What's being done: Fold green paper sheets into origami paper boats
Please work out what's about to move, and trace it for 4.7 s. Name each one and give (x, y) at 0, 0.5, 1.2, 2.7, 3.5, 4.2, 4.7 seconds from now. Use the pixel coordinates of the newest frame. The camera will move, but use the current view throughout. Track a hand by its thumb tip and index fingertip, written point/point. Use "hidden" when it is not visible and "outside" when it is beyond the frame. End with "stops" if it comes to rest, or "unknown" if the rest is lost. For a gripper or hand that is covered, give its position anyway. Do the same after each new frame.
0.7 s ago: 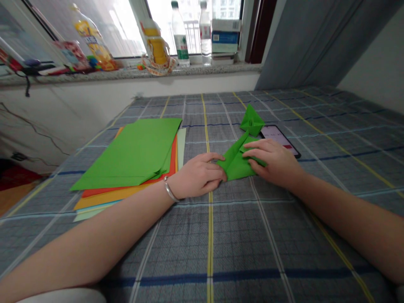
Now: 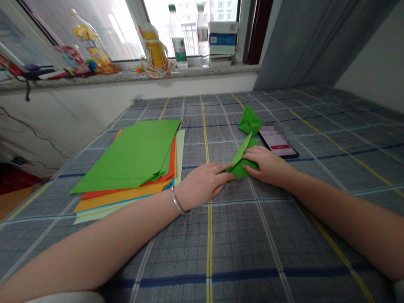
partly folded green paper sheet: (242, 160) (247, 157) (239, 158) (230, 147) (219, 151) (220, 151) (219, 157)
left hand: (227, 182)/(235, 178) (223, 181)/(237, 175) (213, 163)/(214, 163) (208, 154)/(208, 150) (214, 160)/(220, 152) (228, 184)/(237, 163) (231, 185)/(241, 179)
right hand: (243, 166)/(238, 162) (257, 146)/(258, 139) (257, 158)/(243, 147) (254, 147)/(253, 138) (243, 159)/(239, 151) (238, 161)/(233, 143) (238, 164)/(235, 154)

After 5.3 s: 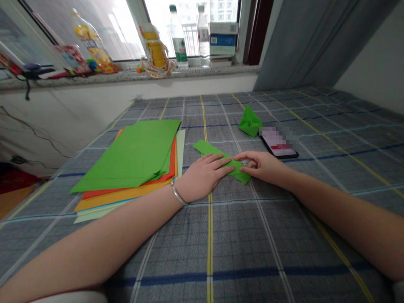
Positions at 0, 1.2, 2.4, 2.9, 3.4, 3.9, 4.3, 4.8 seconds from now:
left hand: (223, 176)/(236, 169) (226, 185)/(236, 175) (228, 187)/(239, 177) (234, 189)/(242, 177) (235, 186)/(240, 178) (226, 180)/(234, 178) (223, 178)/(231, 178) (228, 183)/(237, 176)
right hand: (241, 169)/(234, 162) (245, 184)/(244, 174) (243, 169)/(240, 167) (244, 173)/(237, 169) (244, 172)/(236, 165) (249, 173)/(239, 165) (254, 174)/(241, 166) (241, 174)/(241, 166)

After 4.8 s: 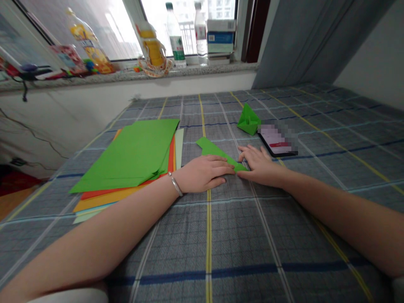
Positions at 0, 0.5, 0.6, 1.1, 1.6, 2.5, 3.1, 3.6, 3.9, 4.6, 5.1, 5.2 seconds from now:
partly folded green paper sheet: (220, 153) (220, 153) (219, 153) (219, 154) (221, 154) (216, 152) (222, 174) (239, 186) (239, 183) (217, 161) stops
left hand: (227, 182)/(236, 174) (227, 181)/(236, 175) (227, 181)/(236, 175) (223, 179)/(232, 176) (223, 172)/(225, 166) (211, 152)/(204, 132) (221, 173)/(234, 169) (229, 193)/(243, 175) (238, 198)/(249, 181) (224, 170)/(225, 157) stops
right hand: (239, 173)/(239, 164) (241, 171)/(237, 161) (244, 171)/(238, 161) (253, 171)/(241, 163) (237, 172)/(242, 167) (238, 167)/(245, 167) (244, 160)/(242, 159) (238, 157)/(230, 157) (241, 154)/(228, 154) (241, 162)/(229, 158) (237, 172)/(228, 163) (236, 170)/(229, 163)

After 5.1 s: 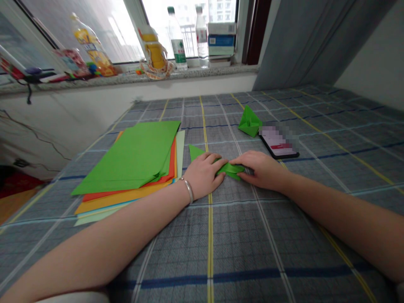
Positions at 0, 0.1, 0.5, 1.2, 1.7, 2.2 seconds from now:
left hand: (225, 173)/(228, 162) (225, 173)/(228, 162) (226, 175)/(229, 169) stops
right hand: (238, 174)/(230, 166) (238, 173)/(230, 165) (241, 167)/(232, 162) (248, 169)/(237, 173) (239, 175)/(234, 173) (234, 167)/(236, 170)

